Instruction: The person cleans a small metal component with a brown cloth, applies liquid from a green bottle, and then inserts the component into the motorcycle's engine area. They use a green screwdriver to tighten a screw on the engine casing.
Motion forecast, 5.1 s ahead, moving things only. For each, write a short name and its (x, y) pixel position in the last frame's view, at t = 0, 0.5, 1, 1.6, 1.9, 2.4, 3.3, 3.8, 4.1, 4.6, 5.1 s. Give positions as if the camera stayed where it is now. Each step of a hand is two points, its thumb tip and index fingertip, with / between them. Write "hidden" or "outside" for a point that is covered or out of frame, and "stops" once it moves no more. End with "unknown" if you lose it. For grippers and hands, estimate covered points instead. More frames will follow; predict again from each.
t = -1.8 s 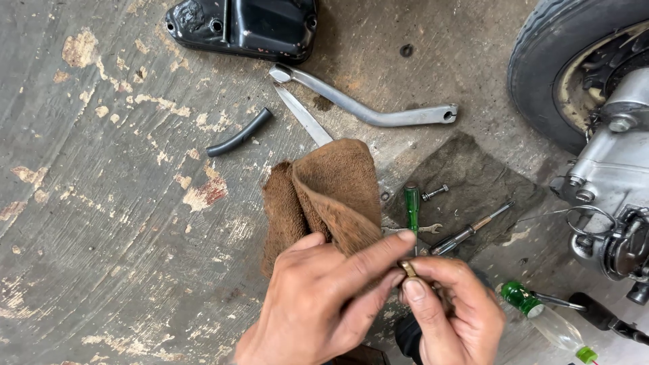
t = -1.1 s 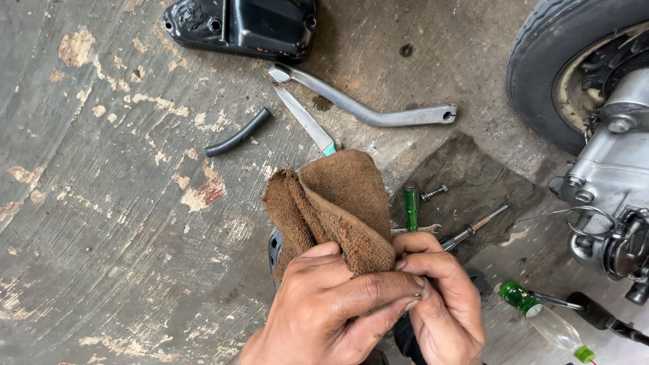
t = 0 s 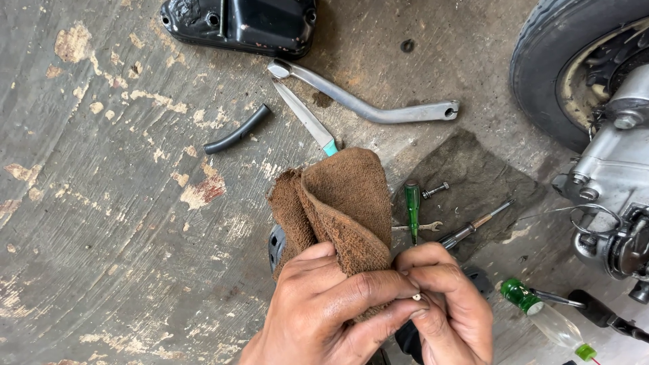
small brass carburetor jet: (417, 296) (417, 297) (417, 302) (420, 308) (422, 309) (423, 310) (423, 306) (426, 306) stops
left hand: (410, 310)/(408, 294) (410, 313)/(405, 292) (407, 319)/(410, 303) (406, 324)/(414, 308) (407, 323)/(413, 309) (408, 325)/(416, 308) (406, 321)/(413, 305) (405, 322)/(412, 304) (407, 320)/(411, 303) (405, 322)/(407, 299) (407, 321)/(409, 297)
right hand: (413, 309)/(405, 287) (413, 310)/(406, 289) (407, 307)/(401, 283) (414, 306)/(409, 284) (411, 302)/(416, 288) (417, 303)/(422, 287) (410, 305)/(434, 295) (416, 309)/(443, 300) stops

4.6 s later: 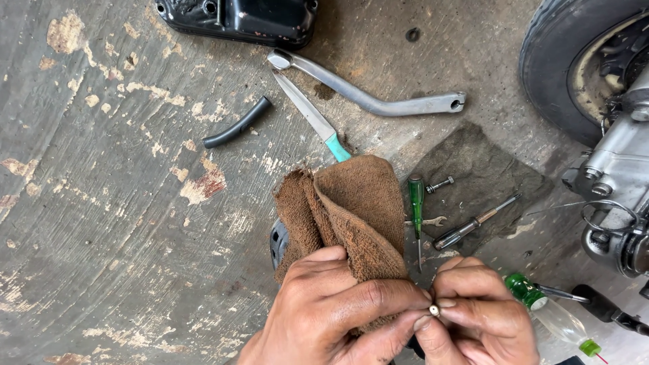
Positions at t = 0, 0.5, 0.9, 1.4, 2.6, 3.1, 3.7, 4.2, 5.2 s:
brown cloth: (344, 213) (343, 214) (343, 214) (346, 216) (346, 217) (347, 218) (350, 219) (323, 195) (304, 182)
small brass carburetor jet: (434, 309) (434, 311) (434, 314) (434, 319) (433, 325) (435, 325) (436, 321) (435, 202) hidden
left hand: (411, 328)/(413, 303) (413, 327)/(415, 302) (414, 326)/(416, 307) (413, 329)/(418, 313) (411, 333)/(422, 319) (413, 335)/(425, 323) (422, 343)/(423, 332) (377, 284)/(378, 268) (361, 256)/(360, 242)
right hand: (418, 323)/(449, 309) (418, 322)/(449, 309) (421, 324)/(453, 314) (422, 322)/(459, 319) (418, 316)/(459, 322) (416, 320)/(461, 321) (414, 337)/(459, 319) (422, 202)/(437, 199) (391, 146)/(389, 143)

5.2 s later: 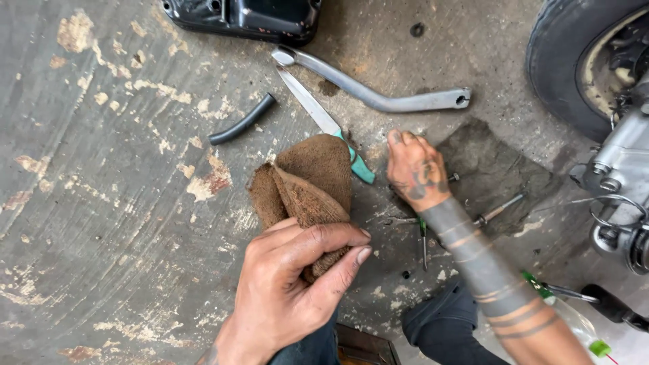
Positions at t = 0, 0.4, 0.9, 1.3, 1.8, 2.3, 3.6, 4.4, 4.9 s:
brown cloth: (306, 185) (310, 185) (309, 178) (307, 182) (293, 186) (294, 179) (301, 186) (348, 210) (348, 210)
left hand: (363, 257)/(361, 244) (365, 260)/(364, 248) (366, 256)/(364, 242) (361, 253)/(361, 238) (351, 262)/(352, 242) (349, 253)/(352, 236) (360, 251)/(360, 231) (408, 297)/(419, 272) (410, 303)/(421, 285)
right hand: (395, 143)/(393, 140) (418, 152)/(409, 131) (412, 139)/(414, 128) (402, 143)/(403, 147) (410, 139)/(413, 119) (405, 152)/(400, 150) (429, 118)/(436, 125) (425, 272)/(399, 243) (430, 276)/(395, 235)

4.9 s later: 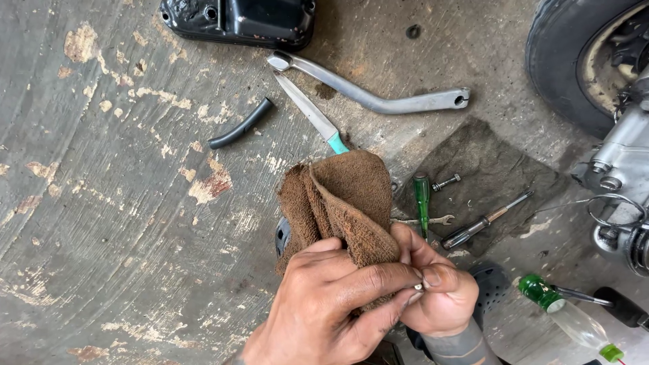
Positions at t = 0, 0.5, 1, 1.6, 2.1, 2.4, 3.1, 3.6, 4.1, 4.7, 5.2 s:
brown cloth: (341, 206) (338, 216) (336, 213) (339, 210) (336, 212) (335, 212) (343, 213) (351, 229) (355, 285) (315, 167) (301, 157)
small brass carburetor jet: (418, 286) (409, 288) (419, 275) (414, 282) (419, 287) (419, 295) (421, 304) (427, 334) outside outside outside
left hand: (405, 301)/(417, 282) (401, 287)/(398, 287) (400, 292)/(408, 274) (402, 302)/(406, 280) (405, 303)/(412, 288) (405, 310)/(413, 295) (408, 320)/(423, 301) (412, 351)/(426, 333) (370, 352)/(374, 352) (329, 230)/(339, 164) unknown
right hand: (431, 276)/(395, 235) (417, 278)/(407, 262) (423, 269)/(406, 253) (418, 280)/(403, 260) (415, 273)/(393, 253) (417, 274)/(384, 251) (417, 290)/(410, 279) (413, 318)/(417, 300) (424, 340)/(393, 331) outside outside

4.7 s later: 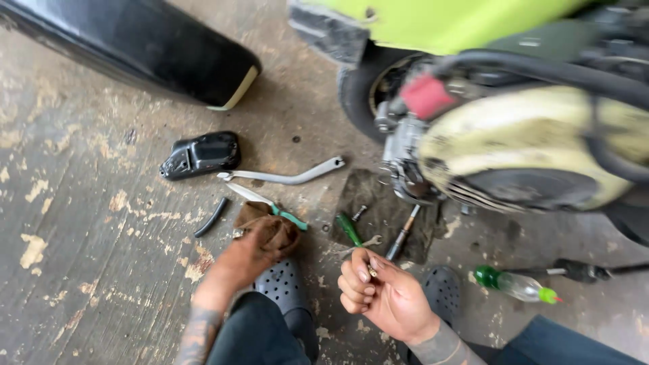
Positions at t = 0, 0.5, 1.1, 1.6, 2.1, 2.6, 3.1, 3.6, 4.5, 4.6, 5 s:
brown cloth: (270, 229) (257, 225) (242, 219) stops
small brass carburetor jet: (371, 271) outside outside (537, 340) (541, 336) (527, 329) (518, 323) (504, 312) (496, 326) stops
plastic bottle with green cap and red nozzle: (514, 285) (514, 285) (514, 285) (514, 285) (514, 285) (509, 279) (509, 278) (616, 324) hidden hidden hidden
left hand: (277, 256)/(273, 217) outside outside (538, 352)/(544, 340) (545, 348)/(547, 338) (527, 337)/(535, 328) (513, 333)/(522, 323) (500, 313)/(518, 309) (494, 334)/(505, 326) stops
right hand: (373, 262)/(370, 276) outside (532, 351)/(515, 329) (557, 275)/(565, 271) (478, 279)/(500, 258) (474, 278)/(489, 254) (472, 275)/(480, 254) (504, 285)/(515, 241) (563, 344)/(553, 292) (569, 347)/(557, 293) (576, 347)/(558, 290)

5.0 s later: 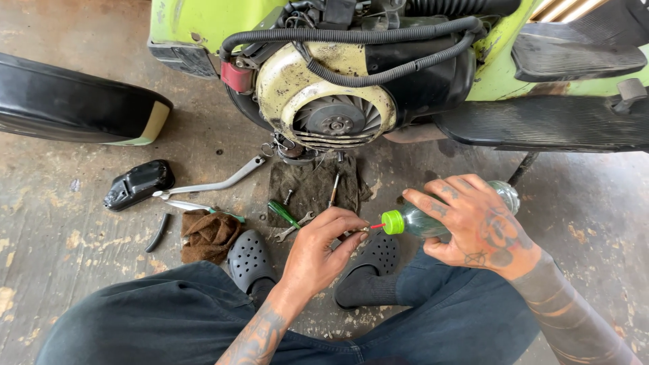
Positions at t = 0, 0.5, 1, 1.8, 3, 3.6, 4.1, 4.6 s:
small brass carburetor jet: (363, 230) (362, 231) (360, 230) hidden (335, 202) (336, 200) (344, 212) (344, 231)
plastic bottle with green cap and red nozzle: (448, 212) (447, 208) (446, 208) (435, 208) (424, 217) (422, 227) (428, 224) (428, 224)
left hand: (363, 235)/(370, 225) (364, 235)/(369, 227) (363, 239)/(367, 227) (358, 226)/(355, 229) (327, 203)/(326, 203) (324, 201)/(324, 199) (334, 218)/(332, 212) (338, 230)/(336, 232)
right hand: (439, 230)/(402, 190) (440, 230)/(400, 188) (430, 236)/(403, 190) (427, 233)/(401, 187) (413, 221)/(423, 206) (421, 229)/(432, 216) (419, 204)/(435, 184) (349, 235)/(344, 236)

